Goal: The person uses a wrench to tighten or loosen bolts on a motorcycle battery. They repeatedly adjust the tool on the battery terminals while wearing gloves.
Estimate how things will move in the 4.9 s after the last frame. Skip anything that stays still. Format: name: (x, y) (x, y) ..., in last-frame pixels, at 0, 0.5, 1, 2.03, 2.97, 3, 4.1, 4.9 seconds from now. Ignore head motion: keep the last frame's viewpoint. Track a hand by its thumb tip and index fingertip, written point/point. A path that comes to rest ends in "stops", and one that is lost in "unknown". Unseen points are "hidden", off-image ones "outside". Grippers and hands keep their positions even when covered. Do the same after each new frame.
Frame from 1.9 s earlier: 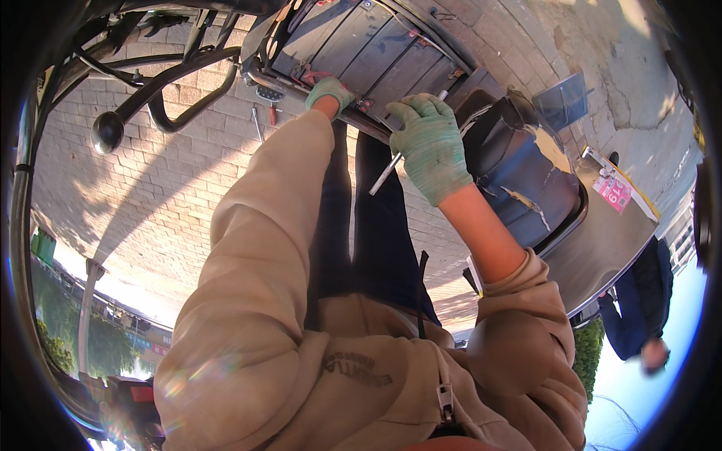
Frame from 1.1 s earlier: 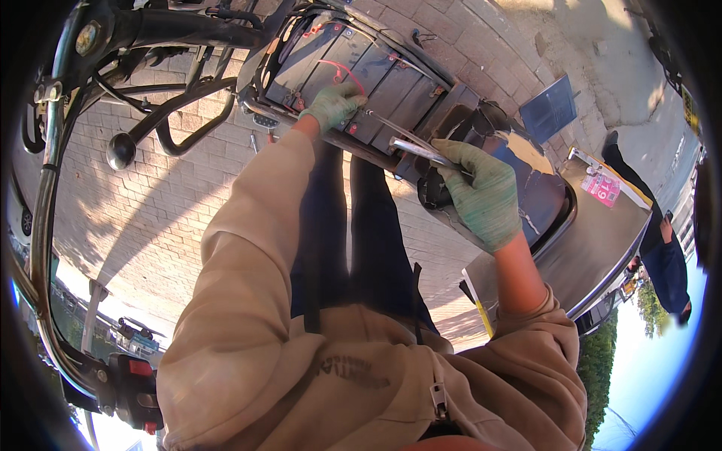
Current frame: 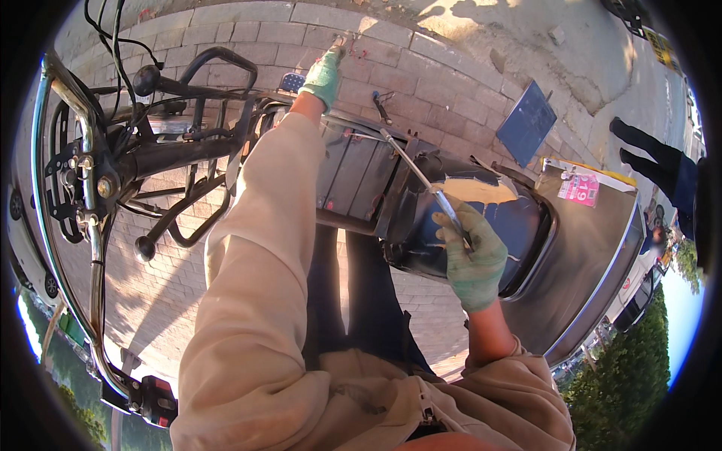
metal T-handle socket wrench: (429, 186) (392, 187) (348, 226) (311, 197) (318, 196) (318, 196) (285, 197) (261, 223)
short red battery jumper wire: (351, 47) (333, 54) (333, 54) (333, 54) (333, 54) (333, 54) hidden hidden
left hand: (333, 50)/(343, 51) (300, 208)/(302, 208) (309, 208)/(309, 206) (311, 215)/(304, 207) (306, 208)/(297, 198) (306, 209)/(298, 198) (298, 203)/(296, 195) (288, 196)/(290, 188)
right hand: (446, 229)/(448, 206) (408, 228)/(405, 206) (362, 240)/(358, 233) (308, 203)/(309, 200) (316, 203)/(314, 200) (315, 203)/(314, 200) (272, 207)/(275, 203) (265, 223)/(265, 214)

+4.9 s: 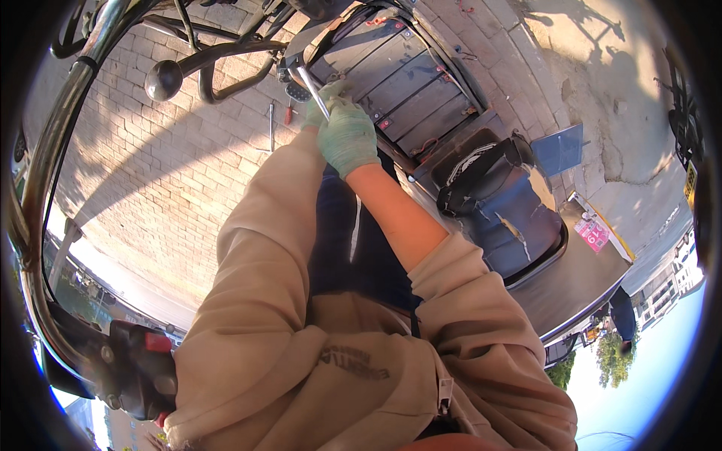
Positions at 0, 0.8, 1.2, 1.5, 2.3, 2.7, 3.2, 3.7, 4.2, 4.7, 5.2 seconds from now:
metal T-handle socket wrench: (324, 109) (328, 86) (315, 103) (301, 105) (361, 86) (343, 81) (328, 106) (306, 80) (327, 110) (358, 81) (346, 118)
left hand: (346, 95)/(351, 88) (351, 92)/(348, 85) (347, 93)/(340, 80) (337, 94)/(334, 81) (346, 96)/(348, 87) (347, 98)/(351, 91) (338, 83)/(346, 84) (332, 84)/(332, 82) (338, 82)/(340, 75) (328, 100)/(336, 87) (337, 97)/(342, 85)
right hand: (330, 111)/(332, 101) (336, 104)/(335, 99) (334, 102)/(330, 97) (321, 112)/(315, 101) (338, 120)/(344, 100) (338, 109)/(350, 65) (313, 153)/(316, 146) (307, 142)/(300, 115) (326, 111)/(323, 105) (347, 124)/(343, 103) (332, 122)/(330, 118)

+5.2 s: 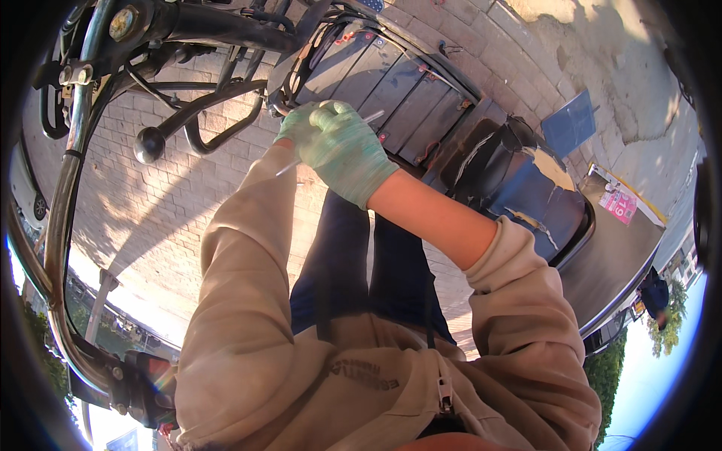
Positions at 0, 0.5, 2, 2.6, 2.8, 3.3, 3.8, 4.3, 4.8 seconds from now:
metal T-handle socket wrench: (327, 143) (323, 101) (328, 151) (296, 143) (286, 136) (305, 129) (286, 132) (299, 132) (305, 142)
left hand: (329, 121)/(332, 108) (322, 113)/(319, 109) (312, 109)/(311, 102) (306, 108)/(313, 99) (310, 106)/(312, 99) (309, 103)/(311, 99) (313, 112)/(315, 102) (308, 117)/(314, 113) (308, 119)/(315, 116)
right hand: (314, 150)/(312, 146) (329, 146)/(318, 133) (308, 156)/(313, 156) (310, 177)/(298, 158) (304, 169)/(288, 150) (317, 159)/(316, 154) (303, 152)/(288, 135) (321, 156)/(310, 149) (319, 185)/(305, 167)

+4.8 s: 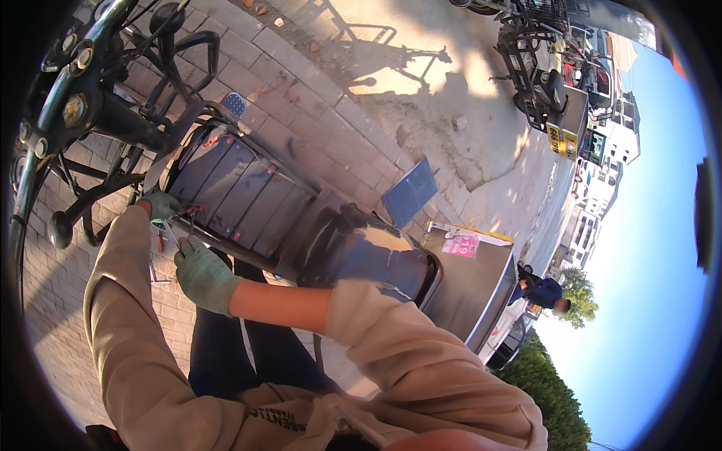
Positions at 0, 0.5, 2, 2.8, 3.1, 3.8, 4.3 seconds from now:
metal T-handle socket wrench: (177, 241) (196, 234) (174, 233) (174, 227) (164, 232) (189, 232) (174, 231)
right hand: (191, 281)/(178, 264) (192, 259)/(185, 253) (186, 275)/(172, 254) (189, 271)/(188, 268) (176, 254)/(164, 237) (191, 269)/(189, 260) (184, 262)/(173, 239)

